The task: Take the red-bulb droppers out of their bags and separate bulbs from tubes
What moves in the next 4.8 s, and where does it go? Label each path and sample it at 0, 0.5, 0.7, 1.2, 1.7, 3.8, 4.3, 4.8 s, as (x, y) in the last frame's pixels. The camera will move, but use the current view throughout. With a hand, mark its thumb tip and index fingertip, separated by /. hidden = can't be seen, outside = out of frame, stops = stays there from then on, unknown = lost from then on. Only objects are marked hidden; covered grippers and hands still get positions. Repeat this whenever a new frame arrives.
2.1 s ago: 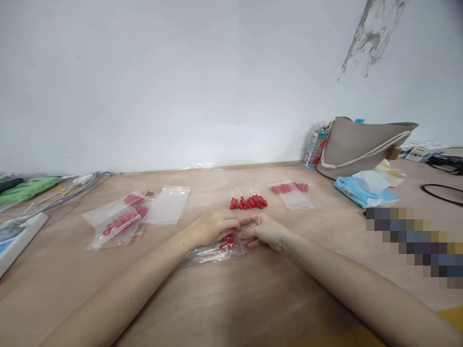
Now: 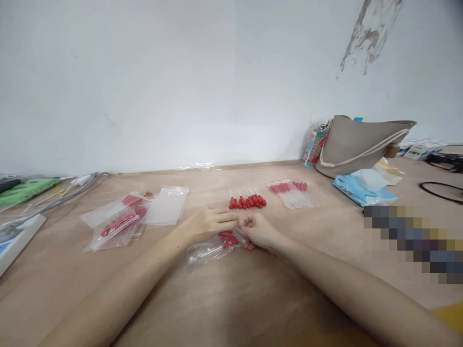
clear zip bag: (216, 247) (222, 238) (222, 238) (222, 239) (224, 237) (221, 241) (225, 245) (226, 244)
bunch of red-bulb droppers: (226, 240) (227, 236) (227, 237) (227, 237) (230, 238) (226, 243) (236, 241) (239, 237)
left hand: (230, 226)/(233, 228) (218, 254)/(218, 216) (215, 252)/(214, 218) (216, 254)/(219, 226) (210, 239)/(217, 222) (210, 234)/(210, 233) (211, 254)/(221, 245) (211, 249)/(211, 241)
right hand: (237, 232)/(240, 230) (237, 235)/(232, 234) (234, 247)/(230, 233) (230, 244)/(225, 232) (237, 225)/(239, 222) (233, 254)/(232, 243) (242, 253)/(236, 241) (241, 251)/(239, 241)

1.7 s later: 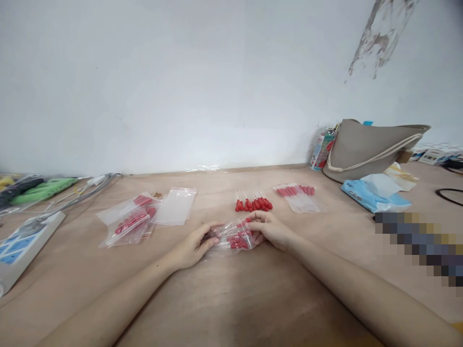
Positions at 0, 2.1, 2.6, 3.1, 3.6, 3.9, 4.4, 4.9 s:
bunch of red-bulb droppers: (237, 239) (233, 244) (242, 242) (246, 238) (247, 235) (254, 233) (276, 175) (239, 204)
left hand: (217, 239)/(224, 223) (217, 235)/(217, 233) (218, 253)/(227, 246) (217, 249)/(217, 241) (220, 256)/(224, 236) (219, 259)/(227, 235) (207, 265)/(219, 233) (210, 266)/(220, 234)
right hand: (243, 226)/(245, 223) (240, 255)/(238, 244) (248, 254)/(242, 243) (247, 252)/(245, 243) (246, 240)/(242, 234) (251, 232)/(251, 230) (277, 174)/(274, 170) (242, 199)/(238, 196)

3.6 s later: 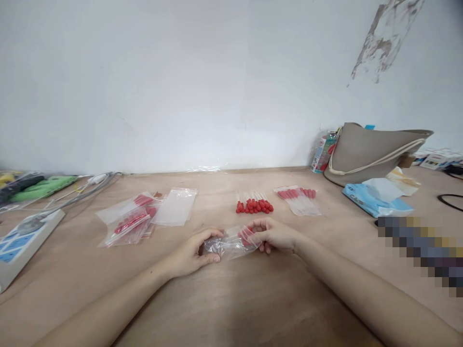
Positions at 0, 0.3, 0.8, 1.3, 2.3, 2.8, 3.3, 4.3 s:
clear zip bag: (230, 246) (232, 246) (227, 248) (227, 248) (225, 252) (225, 254) (229, 258) (178, 204)
bunch of red-bulb droppers: (247, 237) (255, 236) (278, 177) (240, 206) stops
left hand: (220, 258)/(225, 238) (219, 261)/(227, 237) (207, 267)/(220, 235) (210, 268)/(220, 236) unknown
right hand: (247, 242)/(242, 236) (252, 234)/(251, 232) (278, 177)/(275, 173) (243, 201)/(239, 198) (227, 210)/(230, 211) (248, 224)/(247, 226) (257, 248)/(249, 244) (294, 200)/(305, 202)

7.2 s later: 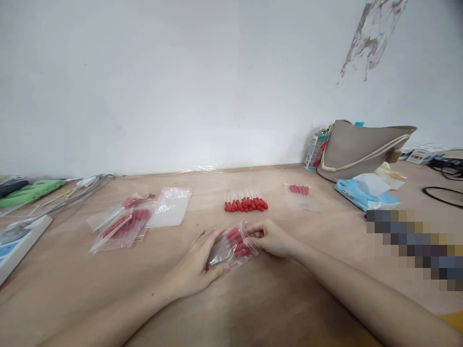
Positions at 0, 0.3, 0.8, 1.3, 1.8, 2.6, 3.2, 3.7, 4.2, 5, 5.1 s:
clear zip bag: (230, 249) (228, 247) (226, 247) (228, 245) (226, 246) (216, 237) (216, 233) (216, 234) (218, 232) (219, 239) (220, 239)
bunch of red-bulb droppers: (236, 240) (236, 241) (235, 241) (239, 240) (242, 240) (260, 203) (228, 207) (230, 202) stops
small bunch of red-bulb droppers: hidden hidden hidden hidden (237, 253) (224, 242) (223, 237) (224, 237) (225, 237) (232, 239) (235, 237)
left hand: (225, 267)/(225, 230) (224, 260)/(225, 231) (221, 253)/(227, 239) (219, 250)/(223, 236) (218, 250)/(223, 239) (206, 243)/(209, 231) (205, 242)/(209, 229) (206, 242)/(208, 229) (207, 243)/(212, 233) (210, 252)/(219, 228) (209, 252)/(218, 229)
right hand: (245, 245)/(238, 242) (242, 258)/(240, 242) (237, 248)/(234, 246) (238, 247)/(233, 241) (240, 250)/(235, 240) (262, 201)/(263, 197) (229, 204)/(225, 204) (240, 193)/(236, 192) (236, 231)/(231, 232) (235, 250)/(235, 242) (236, 247)/(234, 241)

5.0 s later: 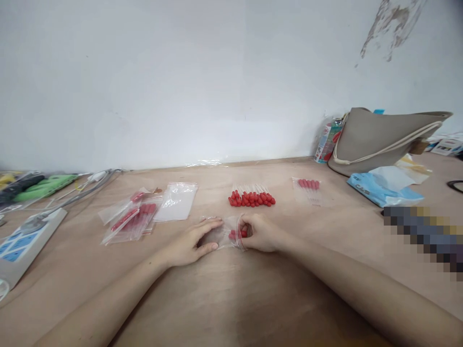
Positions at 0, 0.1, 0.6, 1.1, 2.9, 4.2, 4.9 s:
clear zip bag: (226, 233) (226, 234) (225, 234) (212, 239) stops
small bunch of red-bulb droppers: (238, 233) (241, 232) (248, 219) hidden hidden hidden hidden
left hand: (216, 246)/(225, 223) (216, 246)/(224, 224) (214, 248)/(222, 225) (214, 191)/(217, 191) (232, 188)/(225, 191) (231, 195)/(225, 193) (228, 199)/(221, 201)
right hand: (241, 244)/(241, 237) (243, 242)/(241, 236) (250, 217)/(249, 213) (238, 181)/(231, 177) (273, 194)/(272, 195) (271, 197)/(269, 196) (272, 197)/(270, 196)

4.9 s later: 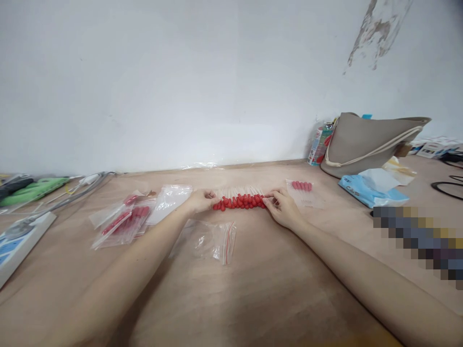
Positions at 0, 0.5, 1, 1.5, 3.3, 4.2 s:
clear zip bag: (206, 242) (211, 243) (207, 243) (174, 201) (168, 200) (168, 200)
clear zip bag: (304, 193) (304, 193) (304, 193) (304, 193) hidden (221, 258)
single red-bulb dropper: (216, 206) (193, 201) (193, 201) (193, 201) hidden hidden
left hand: (223, 201)/(216, 203) (210, 233)/(218, 221) (203, 228)/(203, 230) (168, 201)/(171, 199) (204, 227)/(193, 233) (226, 222)/(222, 228)
right hand: (265, 199)/(264, 198) (231, 272)/(219, 254) (240, 250)/(234, 244) (241, 242)/(238, 240) unknown

